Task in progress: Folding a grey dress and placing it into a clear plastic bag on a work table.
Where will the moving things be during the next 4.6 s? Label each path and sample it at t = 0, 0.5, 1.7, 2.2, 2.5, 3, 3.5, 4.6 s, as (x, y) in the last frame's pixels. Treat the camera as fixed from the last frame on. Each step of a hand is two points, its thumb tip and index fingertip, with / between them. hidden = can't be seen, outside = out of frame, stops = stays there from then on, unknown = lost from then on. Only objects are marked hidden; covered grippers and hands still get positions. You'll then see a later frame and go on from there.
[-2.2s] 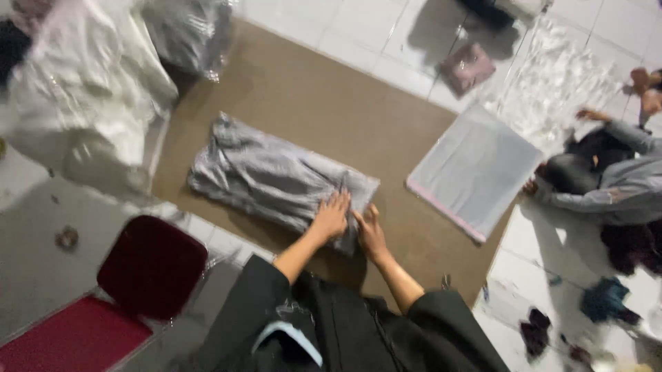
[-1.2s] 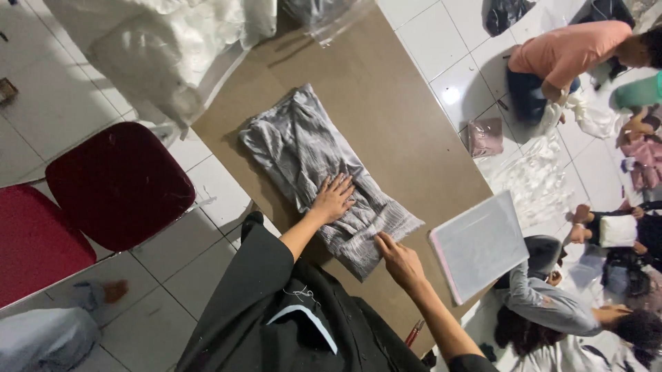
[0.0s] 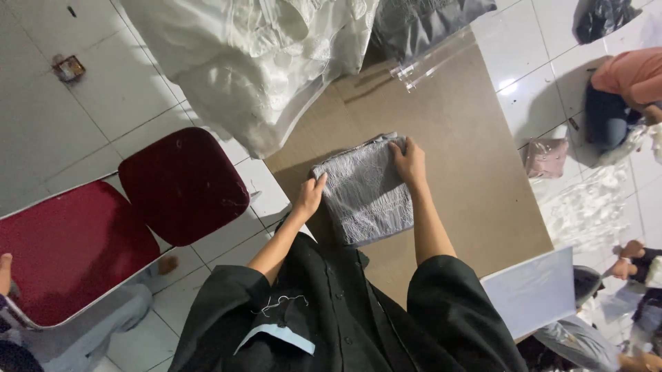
grey dress: (364, 190) (368, 188) (377, 200) (380, 212) (376, 211) (403, 254) (454, 328) (462, 364)
left hand: (328, 175)/(323, 192) (318, 167)/(311, 175) (333, 203)/(339, 180) (333, 219)/(328, 198) (366, 190)/(346, 177) (398, 233)/(391, 224) (446, 321)/(442, 309) (495, 303)/(500, 301)
right hand: (390, 143)/(400, 144) (376, 144)/(390, 132) (414, 244)/(415, 244) (417, 226)/(423, 227) (415, 201)/(417, 201) (432, 258)/(443, 247) (452, 313)/(465, 315) (464, 364)/(475, 359)

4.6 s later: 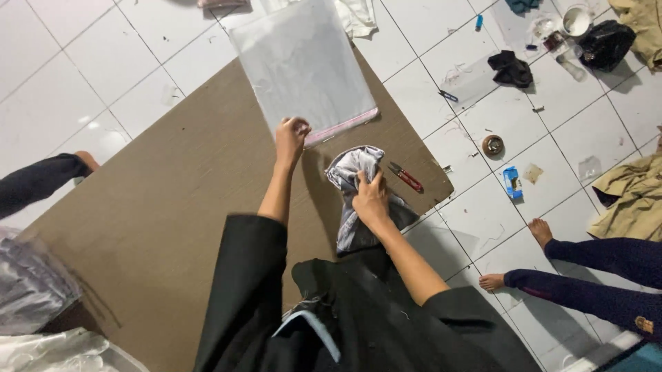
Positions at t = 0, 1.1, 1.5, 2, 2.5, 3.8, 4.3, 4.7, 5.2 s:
grey dress: (362, 196) (376, 193) (375, 195) (374, 208) (379, 214) (370, 212) (354, 209) (351, 204) (340, 206)
clear plastic bag: (304, 72) (305, 77) (311, 94) (315, 124) (318, 146) (288, 175) (296, 174) (310, 175) (318, 182)
left hand: (311, 130)/(307, 125) (324, 128)/(319, 122) (329, 157)/(330, 154) (334, 171)/(338, 164) (351, 201)/(348, 175) (325, 195)/(329, 182) (348, 220)/(344, 197) (298, 227)/(295, 217) (317, 225)/(305, 216)
right hand: (363, 194)/(359, 175) (374, 189)/(381, 175) (371, 195)/(369, 179) (355, 199)/(350, 185) (362, 200)/(353, 185) (347, 205)/(337, 192) (333, 201)/(330, 180) (319, 214)/(318, 202) (372, 192)/(370, 168)

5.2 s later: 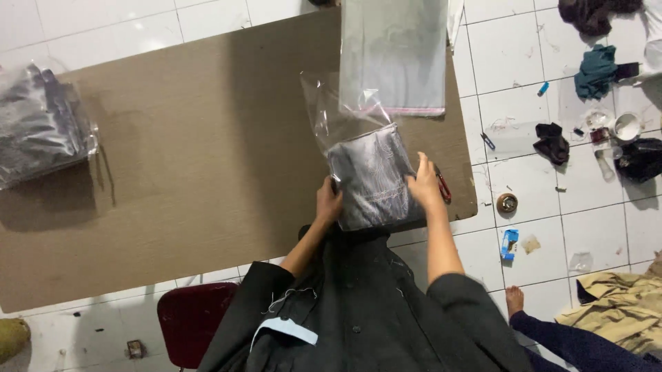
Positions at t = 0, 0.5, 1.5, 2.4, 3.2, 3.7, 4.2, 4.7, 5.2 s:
grey dress: (372, 179) (364, 174) (361, 168) (361, 174) (367, 184) (347, 194) (326, 172) (322, 157) (315, 162)
clear plastic bag: (360, 150) (363, 155) (361, 143) (362, 137) (368, 162) (347, 177) (327, 174) (325, 164) (318, 169)
left hand: (345, 186)/(337, 174) (335, 187)/(322, 171) (368, 163)/(343, 149) (401, 168)/(403, 145) (337, 175)/(324, 171) (327, 196)/(319, 196) (313, 220)/(303, 222) (304, 229)/(295, 225) (293, 202)/(270, 197)
right hand: (407, 179)/(415, 156) (399, 183)/(414, 167) (384, 179)/(381, 170) (392, 180)/(392, 168) (390, 176)/(402, 177) (369, 195)/(379, 191) (358, 215)/(366, 208) (369, 225)/(378, 205) (354, 194)/(368, 174)

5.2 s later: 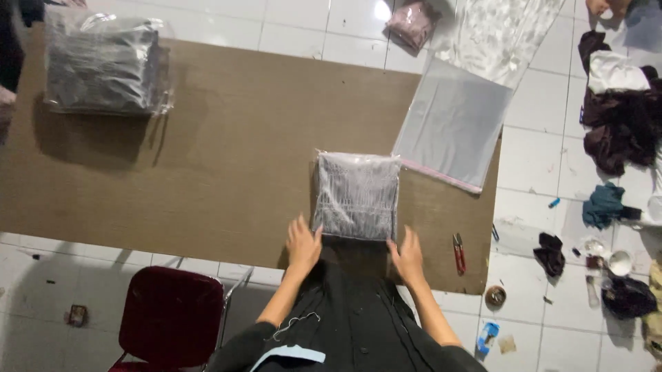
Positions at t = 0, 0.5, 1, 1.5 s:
grey dress: (357, 197) (355, 196) (358, 199) (247, 121)
clear plastic bag: (357, 205) (355, 202) (360, 205) (255, 123)
left hand: (325, 227)/(303, 214) (356, 188)/(341, 168) (333, 217)/(320, 216) (223, 152)/(223, 151)
right hand: (383, 239)/(401, 225) (360, 193)/(370, 172) (385, 218)/(391, 215) (288, 114)/(297, 113)

